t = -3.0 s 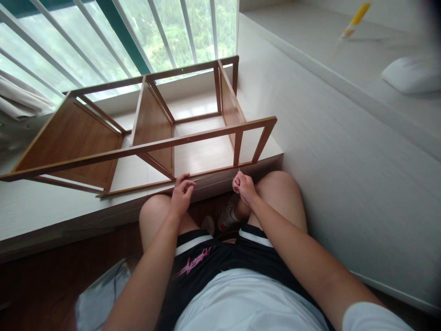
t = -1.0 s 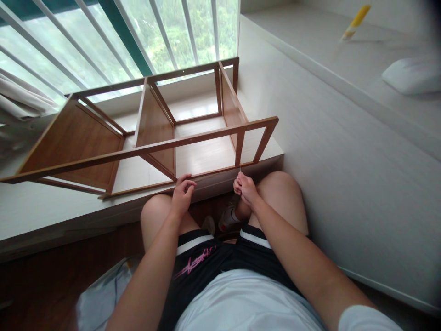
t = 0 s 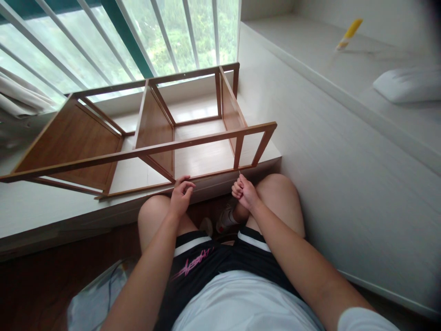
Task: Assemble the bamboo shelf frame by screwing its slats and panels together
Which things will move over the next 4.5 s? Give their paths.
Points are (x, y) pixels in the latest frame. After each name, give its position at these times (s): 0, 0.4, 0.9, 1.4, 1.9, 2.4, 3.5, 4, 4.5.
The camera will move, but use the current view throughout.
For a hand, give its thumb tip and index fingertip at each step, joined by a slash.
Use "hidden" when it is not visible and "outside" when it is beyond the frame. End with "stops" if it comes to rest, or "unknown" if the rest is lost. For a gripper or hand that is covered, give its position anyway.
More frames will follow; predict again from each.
small metal hex key: (240, 173) (240, 175) (240, 175) (240, 172) (232, 180) (228, 185) hidden hidden hidden
left hand: (192, 188)/(195, 188) (192, 188)/(195, 189) (192, 188)/(195, 189) (193, 188)/(195, 189) (187, 190)/(191, 189) (167, 174)/(166, 174) (172, 183)/(175, 184) (175, 188)/(179, 189) (179, 181)/(183, 180)
right hand: (241, 175)/(243, 187) (238, 176)/(243, 189) (236, 177)/(241, 188) (241, 173)/(245, 185) (232, 183)/(236, 195) (227, 188)/(232, 197) (393, 83)/(399, 82) outside/(440, 11) (404, 67)/(414, 65)

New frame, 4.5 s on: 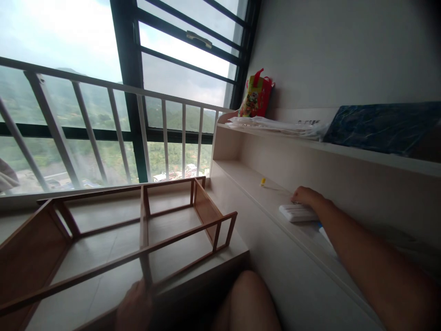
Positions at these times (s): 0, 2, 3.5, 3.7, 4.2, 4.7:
left hand: (147, 294)/(152, 291) (147, 294)/(152, 282) outside (116, 319)/(124, 300) (132, 269)/(138, 250) (136, 269)/(144, 247)
right hand: (292, 201)/(296, 201) (268, 192)/(270, 193) outside (171, 329)/(167, 326) (149, 274)/(141, 275) (142, 270)/(135, 272)

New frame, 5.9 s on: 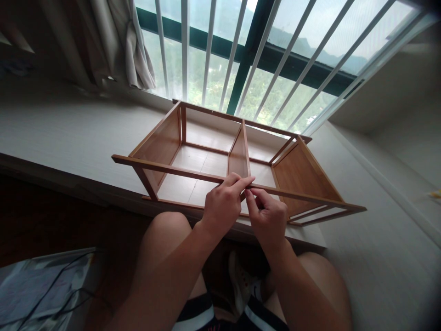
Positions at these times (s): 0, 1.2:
right hand: (248, 194)/(246, 198) (256, 209)/(244, 225)

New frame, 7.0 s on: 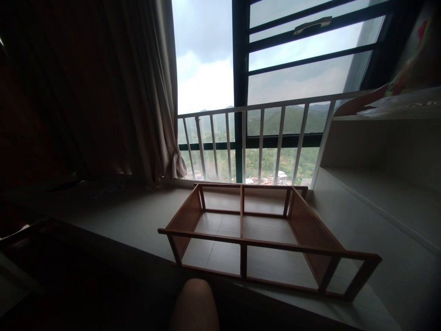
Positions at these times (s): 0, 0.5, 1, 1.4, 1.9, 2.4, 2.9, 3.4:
small metal hex key: hidden hidden (270, 319) (251, 276) (244, 268) (246, 259) (242, 258) (242, 257)
small metal screw: hidden hidden hidden (249, 273) (243, 263) (245, 252) (244, 256) (244, 251)

